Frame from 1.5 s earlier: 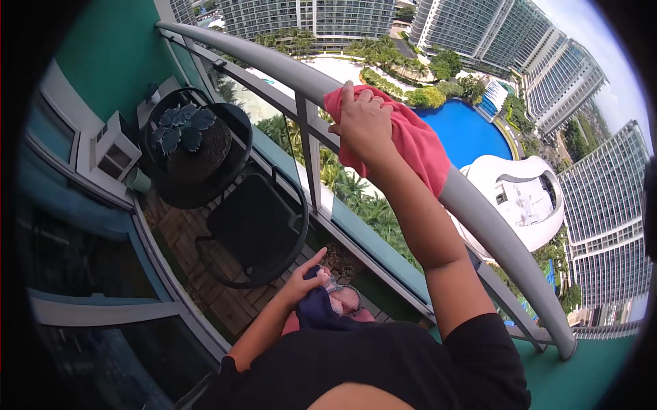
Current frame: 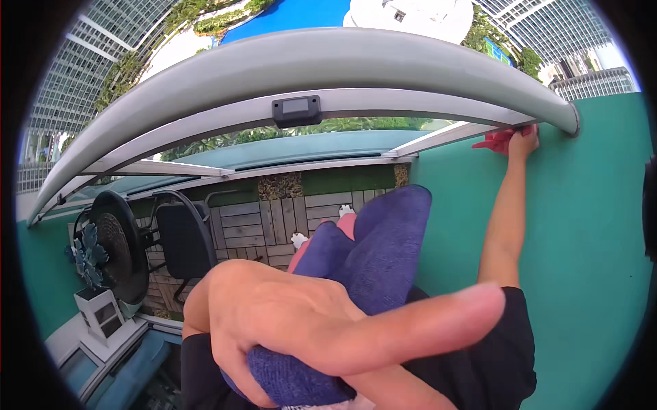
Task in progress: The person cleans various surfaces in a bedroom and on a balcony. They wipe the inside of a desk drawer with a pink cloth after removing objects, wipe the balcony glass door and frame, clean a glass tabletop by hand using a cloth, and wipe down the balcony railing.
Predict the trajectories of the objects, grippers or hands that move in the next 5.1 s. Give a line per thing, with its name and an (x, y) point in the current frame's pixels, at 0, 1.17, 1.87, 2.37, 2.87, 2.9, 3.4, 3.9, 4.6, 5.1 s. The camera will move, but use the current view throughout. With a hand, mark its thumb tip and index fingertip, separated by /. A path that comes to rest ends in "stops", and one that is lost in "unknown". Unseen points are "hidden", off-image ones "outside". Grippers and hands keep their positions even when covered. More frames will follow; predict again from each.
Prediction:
coral pink cloth: (503, 140) (199, 135) (247, 136) (278, 137) (331, 162) (331, 161) (347, 149) (406, 119) (352, 168) (263, 201)
bunch of navy and pale pink cloths: (344, 292) (265, 212) (271, 195) (272, 203) (293, 205) (292, 205) (299, 200) (304, 198) (311, 215) (274, 273)
left hand: (319, 409)/(478, 272) (249, 200)/(235, 183) (257, 183)/(251, 168) (263, 189)/(260, 171) (289, 188)/(289, 168) (288, 189)/(289, 169) (294, 183)/(295, 163) (299, 182)/(301, 162) (317, 192)/(316, 172) (282, 242)/(279, 214)
right hand: (522, 130)/(529, 124) (187, 157)/(168, 160) unknown

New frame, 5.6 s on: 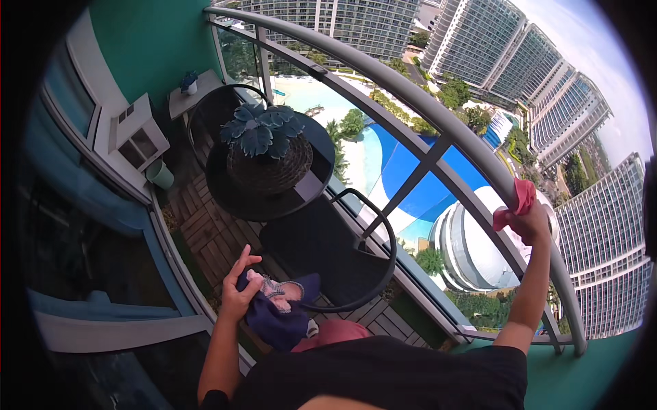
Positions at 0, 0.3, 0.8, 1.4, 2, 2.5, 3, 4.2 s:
coral pink cloth: (518, 202) (443, 131) (326, 54) (287, 57) (332, 91) (424, 149) (324, 53) (212, 17)
bunch of navy and pale pink cloths: (279, 307) (214, 288) (164, 206) (170, 149) (185, 131) (187, 140) (179, 126) (183, 59)
left hand: (262, 281)/(252, 247) (198, 262)/(188, 234) (154, 189)/(154, 174) (171, 136)/(176, 129) (188, 114)/(196, 107) (192, 118)/(201, 108) (179, 109)/(187, 100) (186, 55)/(191, 52)
right hand: (514, 217)/(526, 200) (440, 128)/(454, 113) (313, 42)/(331, 30) (279, 50)/(284, 43) (341, 80)/(348, 75) (414, 148)/(422, 133) (333, 50)/(344, 20) (213, 13)/(215, 8)

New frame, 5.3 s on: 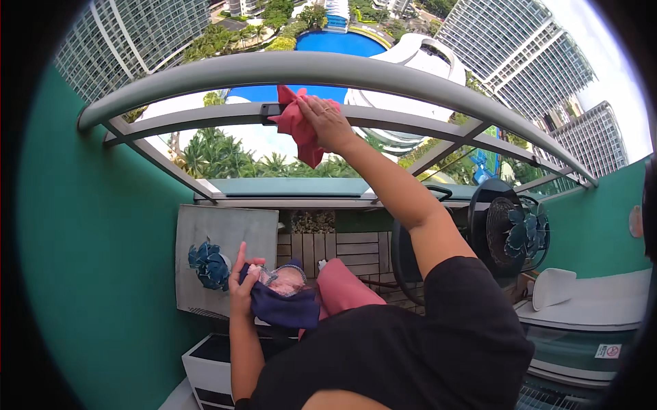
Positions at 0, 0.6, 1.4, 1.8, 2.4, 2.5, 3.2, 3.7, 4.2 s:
coral pink cloth: (303, 123) (371, 121) (198, 171) (249, 190) (278, 189) (273, 195) (301, 189) (322, 195) (371, 146)
bunch of navy and pale pink cloths: (284, 297) (301, 281) (267, 238) (269, 235) (273, 232) (271, 239) (279, 231) stops
left hand: (258, 271)/(245, 243) (278, 256)/(265, 235) (250, 220)/(242, 209) (251, 220)/(244, 208) (261, 212)/(254, 200) (262, 217)/(254, 205) (266, 213)/(260, 200) (272, 210)/(267, 196) (266, 211)/(261, 198)
right hand: (316, 126)/(307, 97) (376, 134)/(374, 115) (194, 165)/(183, 157) (252, 200)/(246, 198) (283, 188)/(274, 187) (282, 193)/(275, 192) (304, 192)/(298, 191) (325, 195)/(317, 191) (344, 143)/(376, 147)

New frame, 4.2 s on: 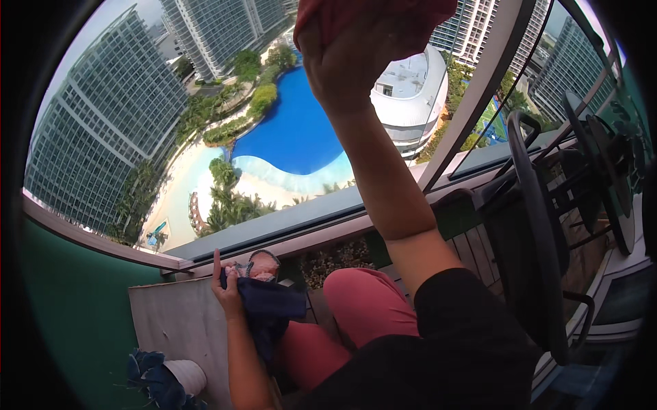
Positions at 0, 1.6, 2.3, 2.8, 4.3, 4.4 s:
bunch of navy and pale pink cloths: (265, 299) outside hidden hidden hidden hidden
left hand: (232, 273)/(216, 250) outside/(117, 392) unknown
right hand: (304, 43)/(387, 12) (94, 335)/(105, 357) unknown

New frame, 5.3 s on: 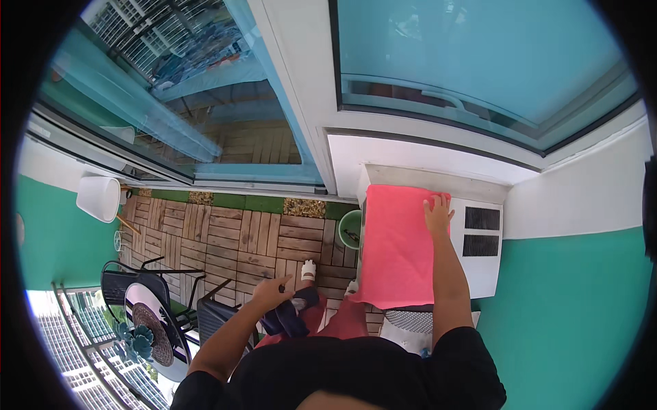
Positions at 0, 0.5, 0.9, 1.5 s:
coral pink cloth: (400, 246) (355, 206) hidden hidden
bunch of navy and pale pink cloths: (287, 313) (200, 251) (134, 223) (99, 204)
left hand: (292, 294)/(290, 277) (183, 236)/(179, 229) (126, 220)/(121, 214) (95, 202)/(90, 200)
right hand: (424, 203)/(433, 197) (247, 223)/(249, 220) (119, 162)/(118, 156) (99, 151)/(97, 143)

